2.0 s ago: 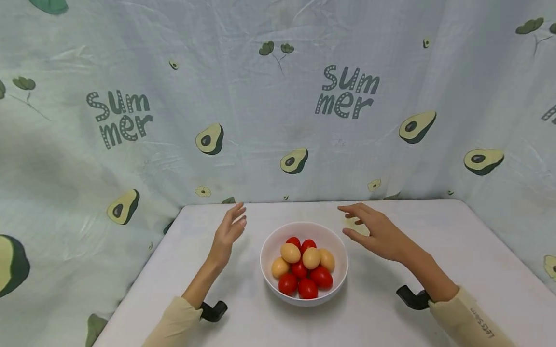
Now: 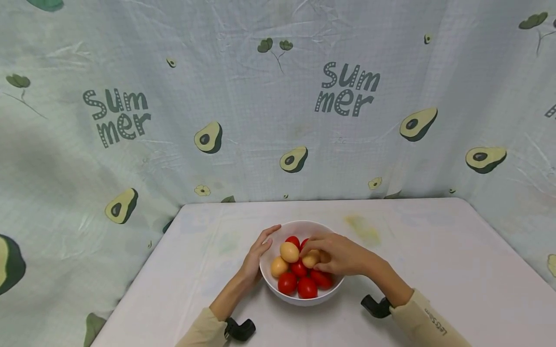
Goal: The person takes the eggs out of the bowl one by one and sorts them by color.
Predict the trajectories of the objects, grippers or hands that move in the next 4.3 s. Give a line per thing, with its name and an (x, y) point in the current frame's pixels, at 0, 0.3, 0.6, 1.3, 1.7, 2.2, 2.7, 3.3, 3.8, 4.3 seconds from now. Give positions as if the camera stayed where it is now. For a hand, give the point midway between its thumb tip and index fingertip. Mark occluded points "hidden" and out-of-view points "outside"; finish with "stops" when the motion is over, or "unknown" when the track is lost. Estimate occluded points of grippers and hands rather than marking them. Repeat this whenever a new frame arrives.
tan egg: (310, 258) (311, 257) (312, 251) (324, 235) (334, 224) (347, 216) (358, 208) (364, 212) (365, 221) (364, 224)
right hand: (304, 265) (304, 263) (305, 257) (314, 239) (324, 226) (337, 217) (347, 209) (356, 212) (359, 221) (358, 224)

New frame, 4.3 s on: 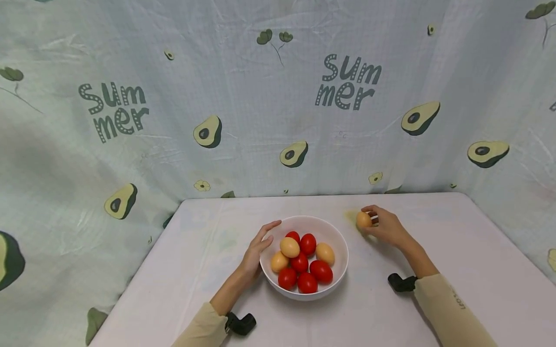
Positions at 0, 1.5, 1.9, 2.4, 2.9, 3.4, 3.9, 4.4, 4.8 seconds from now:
right hand: (358, 220) (355, 219) (356, 220) (355, 220) (354, 217) (339, 211) (312, 220) (291, 225) (285, 233)

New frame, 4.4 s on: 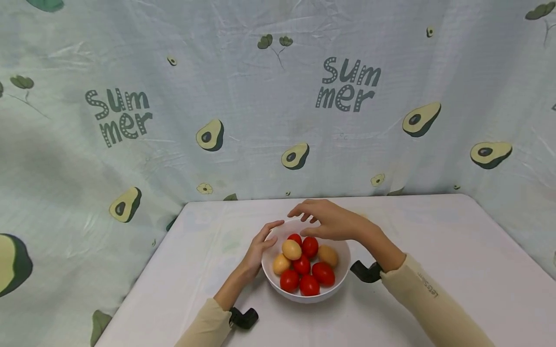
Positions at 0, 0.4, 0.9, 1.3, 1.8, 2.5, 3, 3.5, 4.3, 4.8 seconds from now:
tan egg: (292, 250) (292, 250) (292, 250) (292, 249) (292, 250) (294, 246) (301, 237) (314, 230) (338, 222) (348, 216)
right hand: (292, 226) (287, 235) (284, 239) (282, 246) (282, 253) (287, 252) (294, 241) (306, 235) (330, 224) (340, 217)

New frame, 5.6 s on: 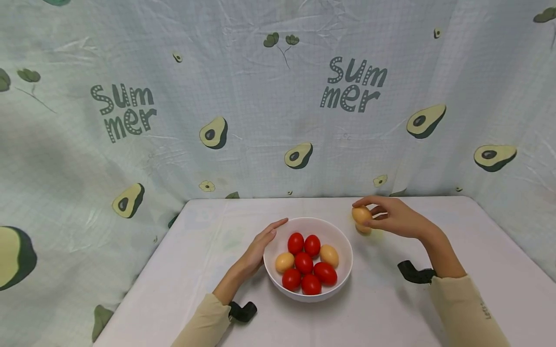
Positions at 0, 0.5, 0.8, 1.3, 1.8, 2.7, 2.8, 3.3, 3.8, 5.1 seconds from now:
tan egg: (362, 215) (369, 214) (373, 213) (379, 214) (384, 215) (383, 222) stops
right hand: (354, 216) (360, 214) (365, 214) (370, 214) (375, 215) (375, 221) (375, 221) (376, 222) (375, 222) (377, 216)

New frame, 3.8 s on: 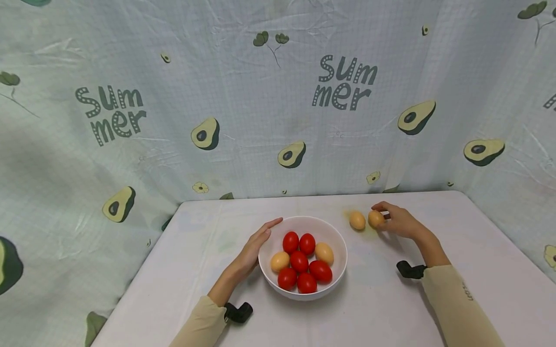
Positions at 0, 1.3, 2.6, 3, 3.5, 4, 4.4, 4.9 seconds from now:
right hand: (369, 219) (370, 213) (330, 210) (302, 225) (281, 250) (272, 263) stops

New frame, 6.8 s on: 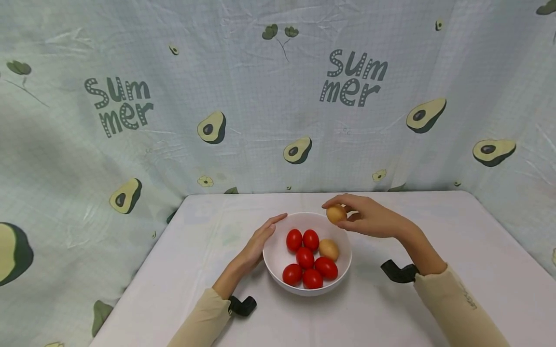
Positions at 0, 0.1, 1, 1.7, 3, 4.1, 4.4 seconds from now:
tan egg: (336, 214) (341, 215) (362, 210) (372, 207) (397, 205) (400, 213) (400, 214)
right hand: (327, 219) (332, 219) (353, 214) (364, 211) (387, 205) (394, 210) (393, 213)

